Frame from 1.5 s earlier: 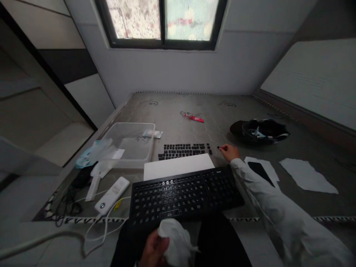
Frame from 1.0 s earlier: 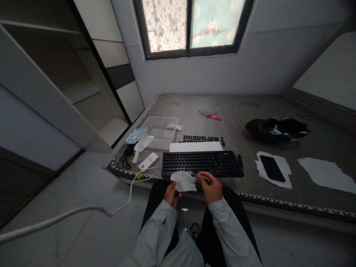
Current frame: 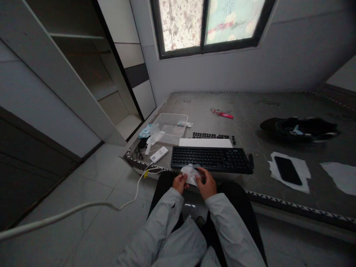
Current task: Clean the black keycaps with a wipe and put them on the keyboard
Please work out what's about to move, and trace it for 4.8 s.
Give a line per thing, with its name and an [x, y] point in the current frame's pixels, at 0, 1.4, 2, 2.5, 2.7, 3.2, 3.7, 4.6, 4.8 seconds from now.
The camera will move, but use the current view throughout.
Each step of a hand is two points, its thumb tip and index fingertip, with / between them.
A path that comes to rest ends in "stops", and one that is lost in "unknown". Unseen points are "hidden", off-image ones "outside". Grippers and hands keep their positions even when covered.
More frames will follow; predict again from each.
left hand: [189, 174]/[189, 176] [190, 176]/[192, 178] [192, 178]/[191, 178] [189, 175]/[189, 177] [188, 175]/[188, 179] [195, 180]/[193, 179] [191, 178]/[187, 181] stops
right hand: [198, 176]/[197, 168] [197, 174]/[194, 177] [194, 178]/[193, 179] [192, 179]/[191, 174] [190, 182]/[189, 175] [195, 176]/[194, 175] [192, 178]/[189, 175] stops

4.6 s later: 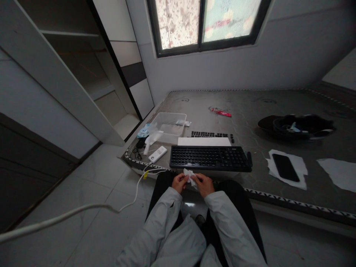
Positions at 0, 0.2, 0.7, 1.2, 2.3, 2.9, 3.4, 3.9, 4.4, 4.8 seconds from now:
left hand: [189, 176]/[188, 179] [188, 176]/[188, 179] [188, 176]/[189, 180] [190, 178]/[190, 179] [192, 179]/[191, 177] [189, 175]/[187, 174] [187, 174]/[185, 176] [187, 173]/[186, 174] [189, 176]/[189, 175] [184, 172]/[185, 172]

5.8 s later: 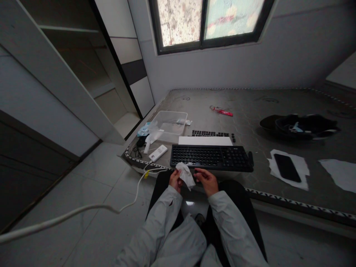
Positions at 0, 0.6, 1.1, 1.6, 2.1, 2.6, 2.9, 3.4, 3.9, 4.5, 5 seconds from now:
black keycap: [195, 172] [196, 174] [196, 173] [193, 172] [194, 172] [195, 172] [199, 169] [224, 157] [226, 147] stops
right hand: [196, 173]/[195, 170] [195, 178]/[196, 173] [195, 177]/[195, 172] [197, 175]/[193, 171] [196, 175]/[193, 171] [197, 174]/[194, 172] [201, 169]/[199, 168] [223, 157]/[224, 157] [226, 147]/[227, 147] stops

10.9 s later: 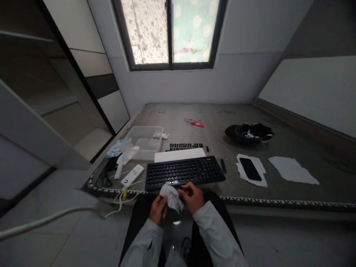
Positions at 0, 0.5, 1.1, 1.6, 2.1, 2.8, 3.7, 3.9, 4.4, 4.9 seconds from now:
white wipe: [172, 197] [170, 200] [173, 205] [170, 204] [176, 206] [170, 211] [173, 209] [173, 207] [174, 210] [170, 209]
left hand: [167, 197]/[168, 196] [167, 205]/[171, 206] [172, 204]/[174, 204] [171, 203]/[172, 201] [170, 202]/[170, 200] unknown
right hand: [178, 192]/[182, 191] [172, 209]/[178, 204] [173, 210]/[172, 208] [177, 199]/[174, 197] [181, 193]/[176, 199] [173, 206]/[169, 204] [175, 203]/[172, 201] [173, 204]/[174, 201] [172, 206]/[175, 204] [171, 207]/[172, 203]

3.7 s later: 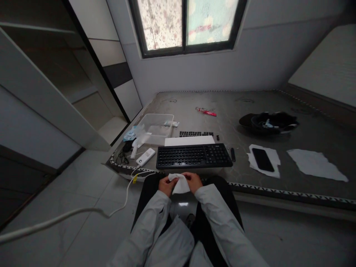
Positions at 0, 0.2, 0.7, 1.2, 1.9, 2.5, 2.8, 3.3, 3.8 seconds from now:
white wipe: [179, 183] [179, 182] [180, 184] [176, 183] [181, 180] [179, 179] [173, 179] [177, 175] [175, 177]

